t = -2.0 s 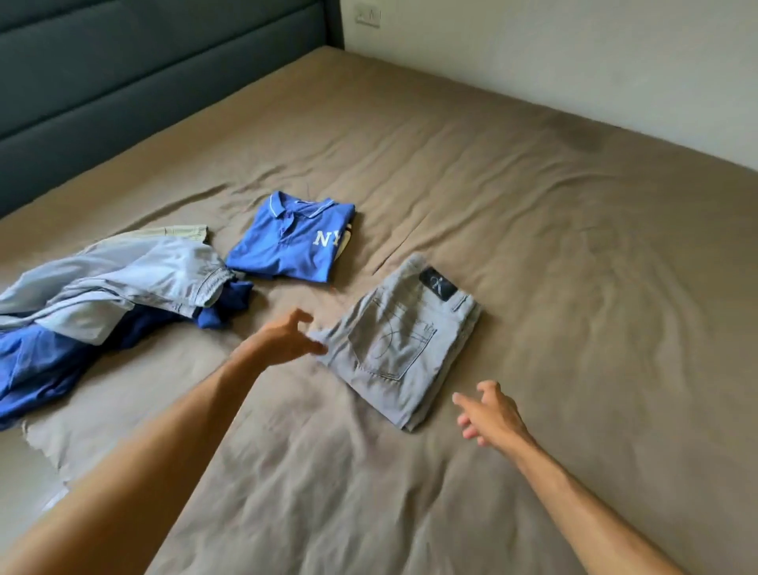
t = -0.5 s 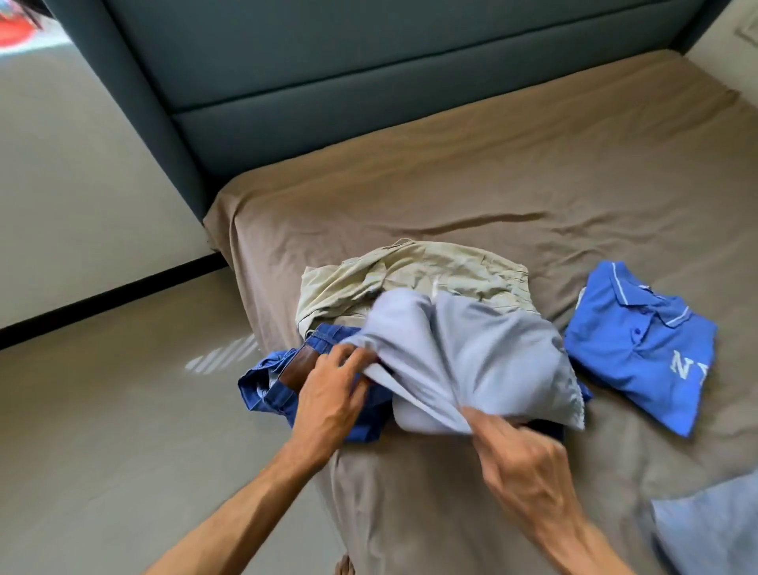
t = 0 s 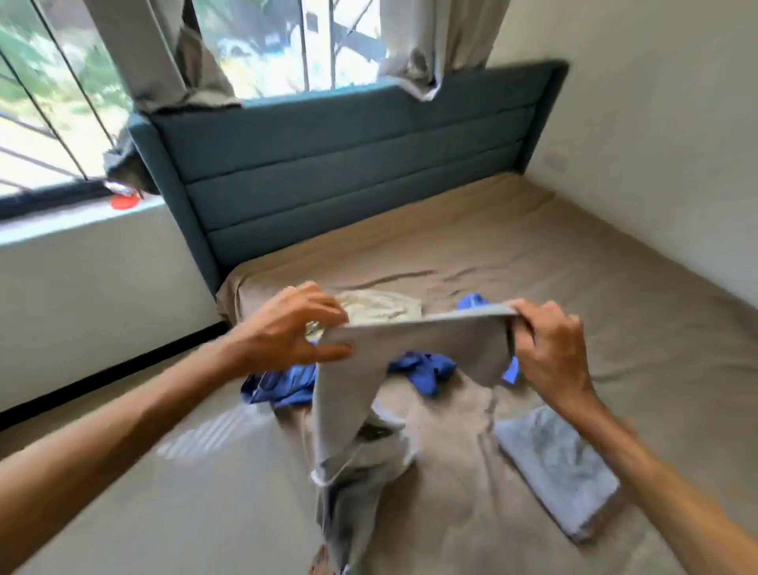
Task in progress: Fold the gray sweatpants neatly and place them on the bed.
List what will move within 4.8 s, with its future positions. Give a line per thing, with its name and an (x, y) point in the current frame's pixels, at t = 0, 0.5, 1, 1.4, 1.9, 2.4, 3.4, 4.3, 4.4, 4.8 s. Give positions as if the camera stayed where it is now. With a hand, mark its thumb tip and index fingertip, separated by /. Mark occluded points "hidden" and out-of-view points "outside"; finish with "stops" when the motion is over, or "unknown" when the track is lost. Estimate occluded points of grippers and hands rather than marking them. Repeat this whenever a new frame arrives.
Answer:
light gray sweatpants: (361, 379) (440, 438) outside outside outside outside outside outside outside outside
left hand: (352, 349)/(342, 335) (236, 507)/(254, 487) outside/(119, 554) unknown
right hand: (517, 318)/(505, 316) outside outside unknown

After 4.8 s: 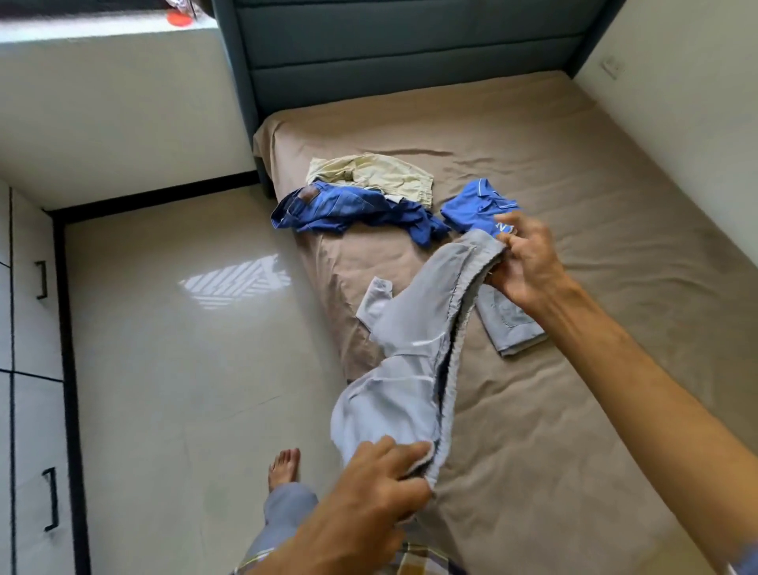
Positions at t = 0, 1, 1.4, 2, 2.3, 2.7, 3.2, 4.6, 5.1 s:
light gray sweatpants: (409, 356) (417, 377) (414, 442) (399, 384) (368, 479) (350, 439) (396, 409) (492, 315) (447, 290)
left hand: (408, 506)/(406, 508) (399, 518)/(455, 490) (388, 455)/(393, 454) (372, 540)/(393, 516) (353, 457)/(374, 440) (309, 411)/(326, 402) (332, 419)/(352, 413) (465, 231)/(440, 213) (508, 184)/(509, 143)
right hand: (491, 228)/(487, 235) (492, 262)/(509, 254) (384, 374)/(381, 345) (485, 310)/(471, 283) (385, 516)/(353, 474) (410, 415)/(399, 402) (440, 429)/(437, 413) (600, 228)/(624, 230) (526, 182)/(529, 200)

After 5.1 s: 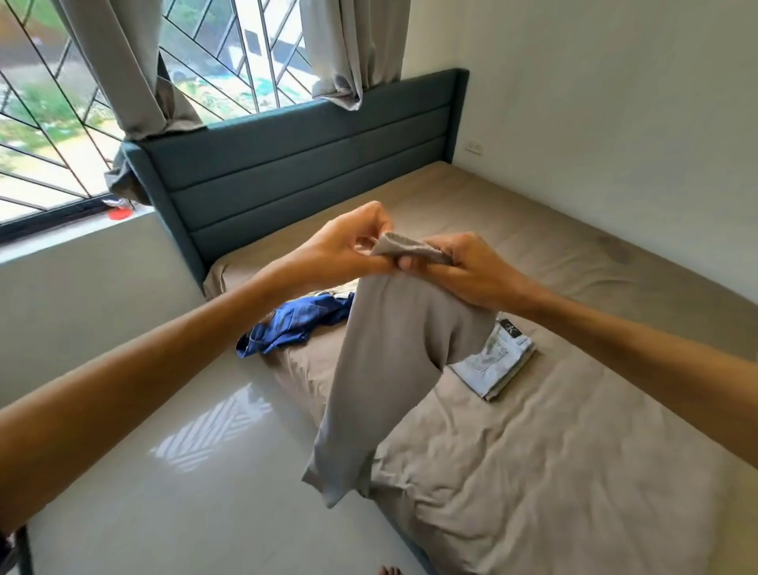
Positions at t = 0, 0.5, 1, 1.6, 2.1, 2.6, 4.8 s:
light gray sweatpants: (385, 356) (395, 314) (376, 284) (397, 348) (513, 393) (439, 420) (447, 374)
left hand: (396, 271)/(386, 247) (362, 308)/(366, 280) (352, 317)/(364, 324) (297, 380)/(308, 379) (414, 497)/(409, 498) (325, 459)/(314, 450) (243, 403)/(246, 393)
right hand: (405, 267)/(414, 276) (403, 182)/(405, 195) (366, 85)/(387, 98) (496, 170)/(530, 198) (537, 244)/(558, 255) (613, 234)/(634, 252) (578, 303)/(589, 310)

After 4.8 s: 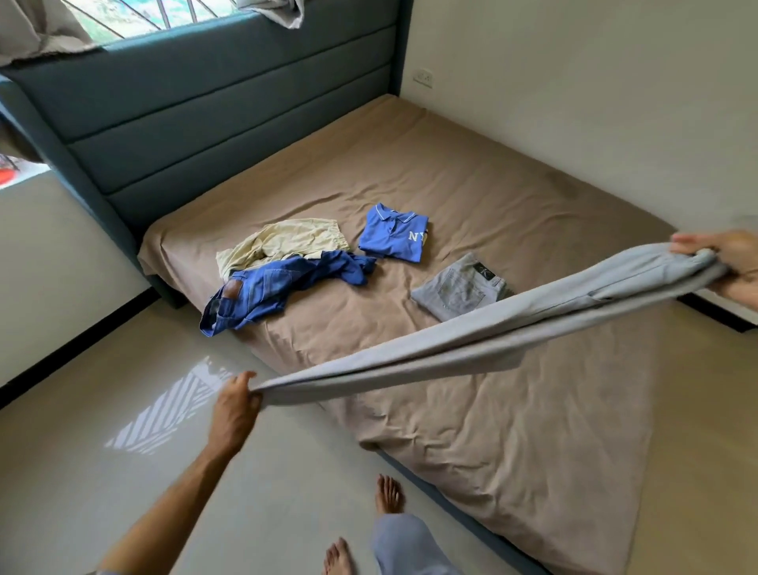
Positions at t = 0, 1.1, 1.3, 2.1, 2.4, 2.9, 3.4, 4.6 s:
light gray sweatpants: (486, 338) (405, 376) (405, 371) (428, 361) (423, 367) (393, 338) (388, 349) (393, 353)
right hand: (621, 253)/(621, 258) (507, 431)/(509, 428) (499, 425)/(515, 422) (413, 352)/(392, 359) (382, 373)/(384, 379) (302, 289)/(297, 292) (342, 353)/(343, 349) (357, 365)/(361, 361)

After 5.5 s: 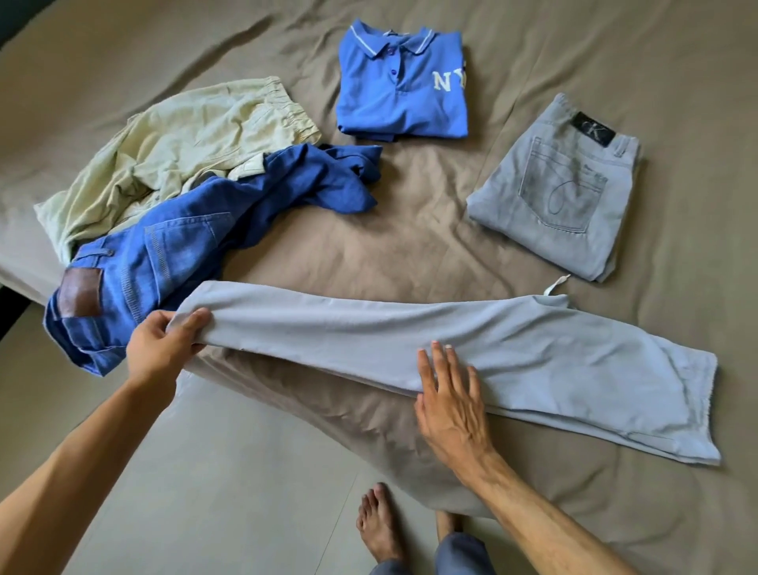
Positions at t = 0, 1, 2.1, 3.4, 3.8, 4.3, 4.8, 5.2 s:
light gray sweatpants: (480, 350) (488, 359) (510, 372) (548, 377) (547, 389) (623, 360) (547, 398) (547, 401)
left hand: (207, 310)/(193, 324) (259, 290)/(264, 291) (413, 351)/(387, 351) (742, 407)/(713, 394) (605, 370)/(566, 358) outside (609, 507)/(610, 479) (610, 413)/(559, 401)
right hand: (427, 397)/(428, 354) (512, 441)/(541, 407) (527, 366)/(528, 364) (745, 385)/(693, 389) (672, 398)/(698, 397) outside/(750, 359) (725, 435)/(677, 440) (643, 441)/(648, 434)

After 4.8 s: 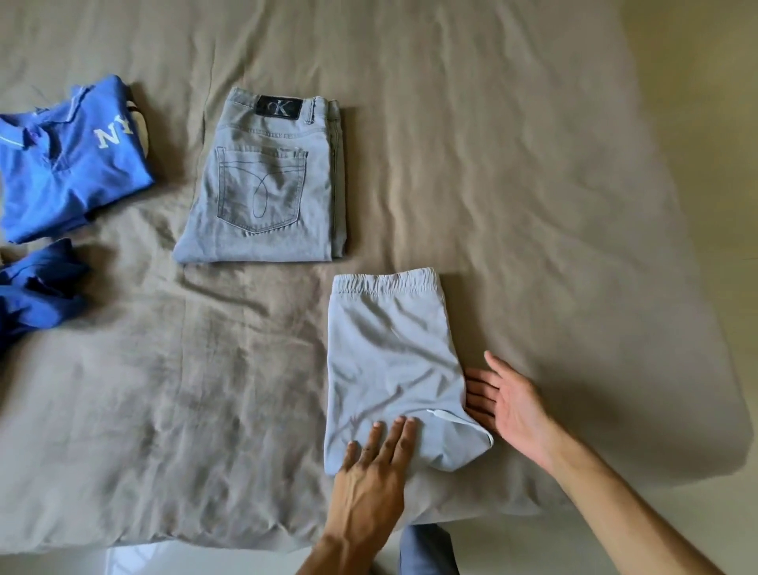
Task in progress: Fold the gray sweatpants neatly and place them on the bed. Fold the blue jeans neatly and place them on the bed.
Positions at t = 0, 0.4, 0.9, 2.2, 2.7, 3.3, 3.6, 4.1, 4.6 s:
light gray sweatpants: (397, 370) (397, 374) (403, 373) (418, 214) stops
blue jeans: (36, 294) (36, 294) (36, 294) (36, 294) (36, 294) (36, 294) outside outside outside
left hand: (395, 488)/(410, 449) (362, 397)/(333, 401) (373, 432)/(360, 412) (348, 359)/(352, 359) (182, 418)/(169, 396) outside outside outside unknown
right hand: (481, 355)/(461, 375) (410, 403)/(429, 386) (414, 425)/(414, 433) (513, 382)/(506, 375) (329, 379)/(337, 358) outside outside outside unknown

